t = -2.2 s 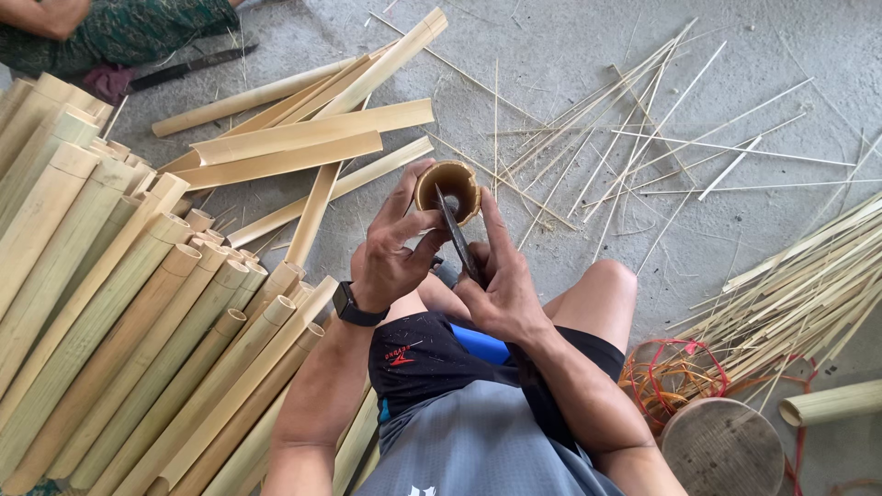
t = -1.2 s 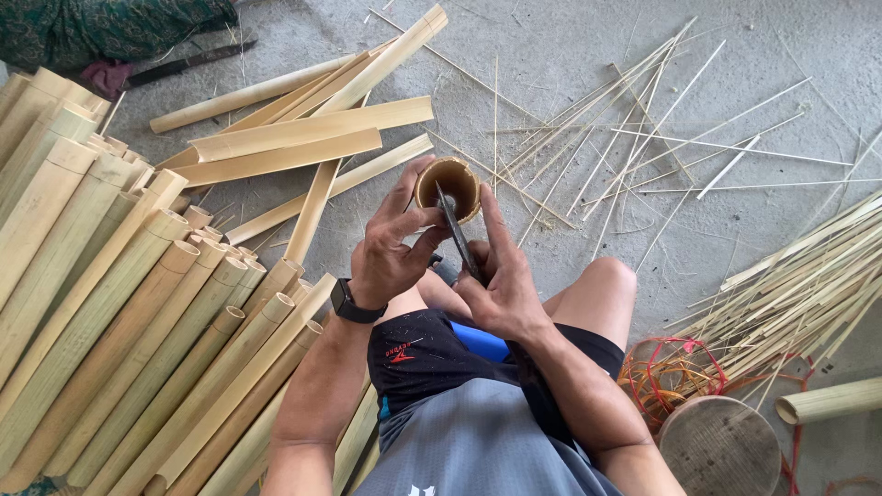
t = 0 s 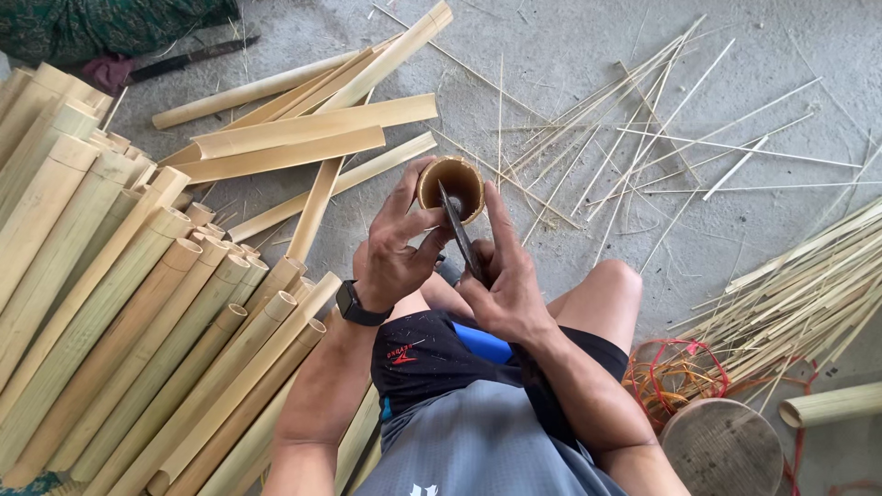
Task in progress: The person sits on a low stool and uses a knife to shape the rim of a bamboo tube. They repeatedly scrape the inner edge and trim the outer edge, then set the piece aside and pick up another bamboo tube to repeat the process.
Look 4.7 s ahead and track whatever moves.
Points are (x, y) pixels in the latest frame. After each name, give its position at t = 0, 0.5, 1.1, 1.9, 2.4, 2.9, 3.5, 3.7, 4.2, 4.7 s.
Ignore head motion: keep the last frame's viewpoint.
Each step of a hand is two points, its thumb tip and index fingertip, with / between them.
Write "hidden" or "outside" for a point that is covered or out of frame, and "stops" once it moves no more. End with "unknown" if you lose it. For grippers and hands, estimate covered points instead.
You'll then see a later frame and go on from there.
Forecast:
long dark knife: (467, 252) (475, 248) (471, 251) (477, 251) (470, 250) (487, 268) (501, 295) (512, 291) (526, 276) (610, 272)
bamboo tube with notched rim: (449, 190) (448, 179) (452, 192) (445, 187) (450, 189) (452, 171) (468, 157) (470, 162) (469, 178) (389, 192)
left hand: (454, 233)/(454, 211) (457, 230)/(451, 216) (459, 231)/(456, 215) (451, 226)/(446, 212) (459, 227)/(454, 210) (469, 219)/(448, 198) (479, 198)/(447, 187) (484, 206)/(452, 190) (478, 229)/(449, 209) (403, 225)/(371, 213)
right hand: (472, 279)/(500, 187) (472, 263)/(489, 176) (473, 279)/(504, 185) (475, 265)/(483, 187) (473, 277)/(498, 181) (462, 240)/(464, 191) (465, 224)/(471, 202) (473, 236)/(472, 217) (505, 245)/(506, 188) (613, 222)/(616, 189)

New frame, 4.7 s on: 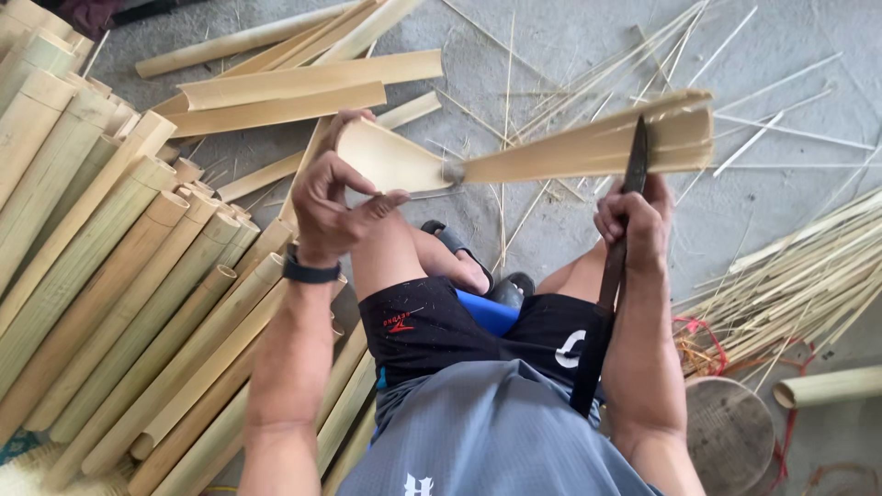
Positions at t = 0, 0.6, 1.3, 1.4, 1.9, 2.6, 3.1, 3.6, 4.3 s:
long dark knife: (616, 255) (625, 274) (583, 333) (591, 331) (586, 319) (585, 325) (532, 269) (486, 238) (480, 245)
bamboo tube with notched rim: (386, 160) (471, 350) (471, 350) (471, 350) (471, 350) (437, 220) (442, 201) (451, 170) (446, 174)
curved bamboo half-section: (599, 145) (604, 174) (468, 94) (447, 104) (284, 19) stops
left hand: (400, 197)/(365, 183) (515, 410)/(536, 293) (488, 134)/(440, 77) (498, 112)/(465, 50) (521, 384)/(572, 387) (457, 224)/(449, 193) (447, 199)/(468, 194) (468, 204)/(464, 192) (467, 210)/(465, 199)
right hand: (623, 202)/(630, 167) (616, 227)/(625, 215) (562, 297)/(588, 229) (573, 296)/(598, 235) (567, 296)/(580, 256) (572, 283)/(558, 256) (504, 269)/(525, 178) (479, 256)/(490, 177) (478, 263)/(485, 178)

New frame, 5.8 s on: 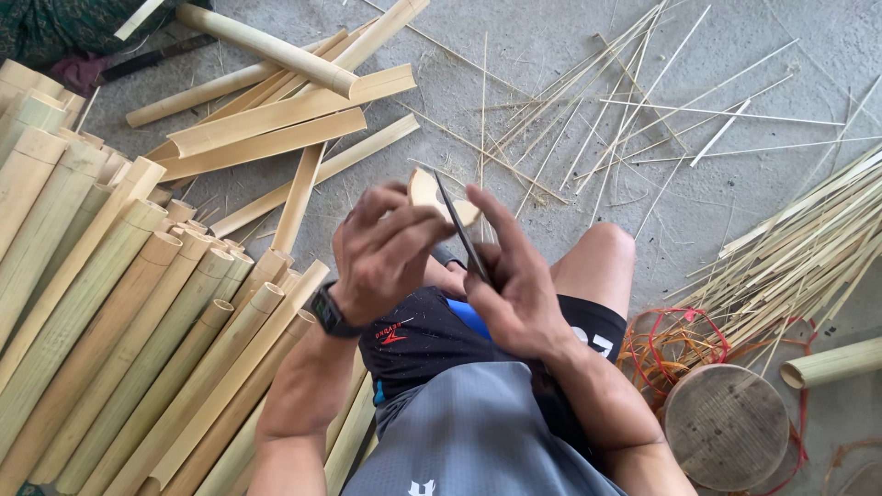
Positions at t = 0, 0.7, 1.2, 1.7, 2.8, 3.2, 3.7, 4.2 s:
long dark knife: (475, 259) (473, 255) (472, 261) (481, 250) (476, 235) (472, 251) (481, 269) (486, 247)
bamboo tube with notched rim: (438, 197) (449, 205) (446, 206) (455, 198) (467, 187) (465, 196) (467, 206) (463, 188)
left hand: (448, 233)/(446, 226) (451, 231)/(454, 219) (448, 239)/(452, 227) (436, 222)/(445, 212) (445, 212)/(450, 203) (451, 227)/(450, 214) (454, 241)/(453, 231) (441, 217)/(443, 208)
right hand: (468, 278)/(473, 184) (474, 271)/(489, 180) (472, 281)/(493, 181) (476, 255)/(484, 176) (471, 240)/(489, 162) (475, 268)/(496, 176) (478, 277)/(499, 176) (477, 263)/(485, 181)

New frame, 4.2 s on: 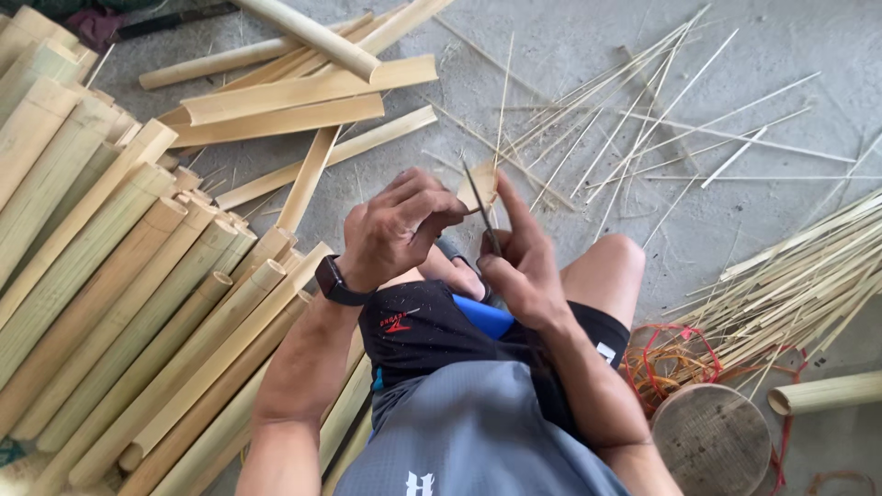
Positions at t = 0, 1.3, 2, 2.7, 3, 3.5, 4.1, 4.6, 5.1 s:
long dark knife: (496, 248) (474, 248) (497, 243) (485, 243) (486, 248) (485, 249) (480, 239) (483, 252) (475, 254)
bamboo tube with notched rim: (477, 187) (477, 191) (490, 181) (479, 180) (483, 179) (491, 180) (476, 163) (480, 178) (480, 181)
right hand: (486, 264)/(500, 181) (477, 269)/(505, 178) (487, 257)/(511, 160) (478, 248)/(489, 170) (485, 269)/(517, 171) (481, 267)/(520, 174) (481, 253)/(496, 173) (485, 272)/(516, 178) (479, 275)/(514, 182)

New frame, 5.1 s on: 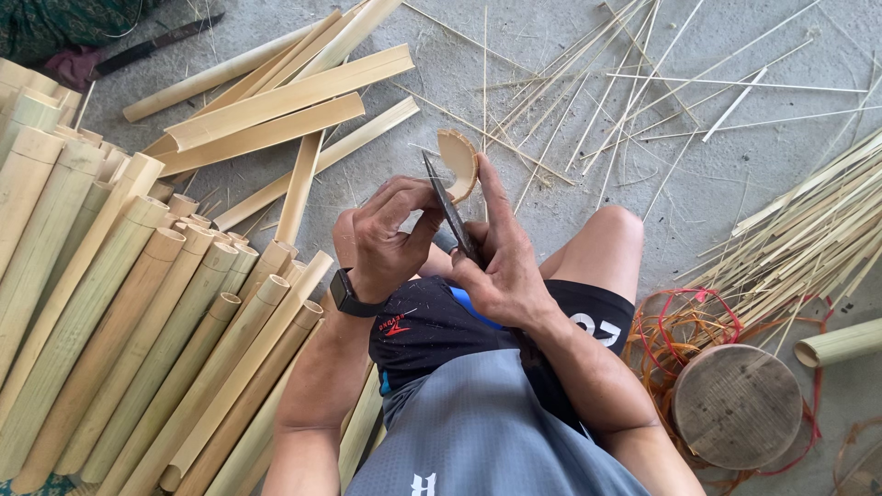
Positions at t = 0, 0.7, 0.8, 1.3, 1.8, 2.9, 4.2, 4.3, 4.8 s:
long dark knife: (463, 240) (469, 234) (472, 231) (465, 235) (461, 238) (486, 256) (494, 276) (495, 272) (526, 276)
bamboo tube with notched rim: (459, 165) (452, 143) (450, 136) (450, 154) (447, 155) (442, 122) (426, 117) (426, 130) (320, 163)
left hand: (442, 208)/(442, 200) (437, 194)/(434, 185) (436, 193)/(433, 186) (440, 200)/(437, 190) (438, 202)/(432, 192) (457, 154)/(451, 138) (435, 152)/(424, 133) (424, 170)/(414, 149) (256, 237)/(230, 226)
right hand: (469, 260)/(495, 163) (458, 226)/(461, 160) (464, 233)/(471, 159) (469, 255)/(488, 152) (468, 258)/(487, 157) (458, 216)/(470, 133) (453, 203)/(480, 184) (456, 200)/(479, 189) (493, 200)/(497, 202)

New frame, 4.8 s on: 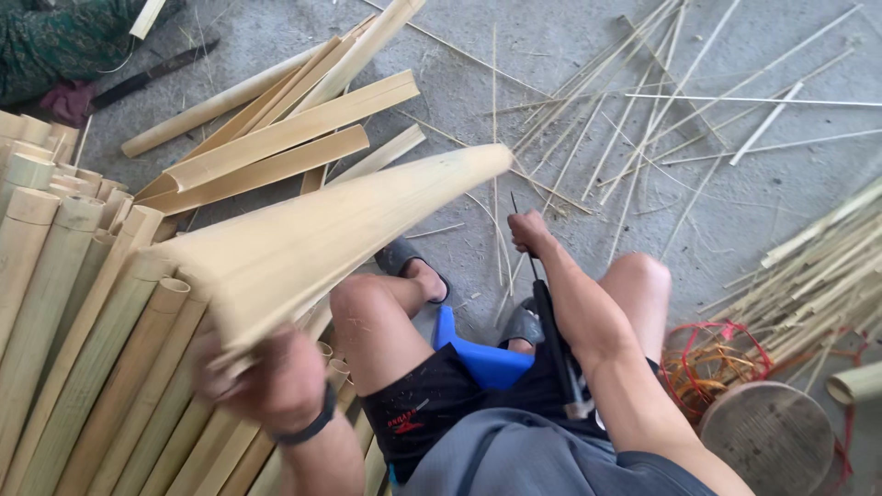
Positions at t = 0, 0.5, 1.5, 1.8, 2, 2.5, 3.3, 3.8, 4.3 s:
long dark knife: (542, 296) (590, 323) (600, 303) (597, 305) (594, 312) (585, 303) (586, 291) (608, 292) (604, 299)
bamboo tube with notched rim: (331, 234) (565, 384) (489, 233) (280, 150) (289, 124) hidden hidden hidden hidden
whole tan bamboo tube: hidden hidden hidden outside outside (310, 449) (340, 389) (216, 287) (397, 262)
left hand: (265, 323)/(236, 313) (532, 404)/(542, 388) (515, 294)/(540, 283) (418, 195)/(362, 147) (333, 252)/(311, 235) (391, 361)/(389, 338) (384, 340)/(370, 322) (220, 340)/(148, 278) (411, 159)/(389, 139)
right hand: (505, 217)/(510, 220) (582, 228)/(589, 250) (576, 224)/(575, 222) (568, 237)/(562, 225) (563, 246)/(559, 234) (554, 253)/(554, 240) (553, 246)/(553, 235) (599, 223)/(575, 222) (581, 254)/(587, 215)

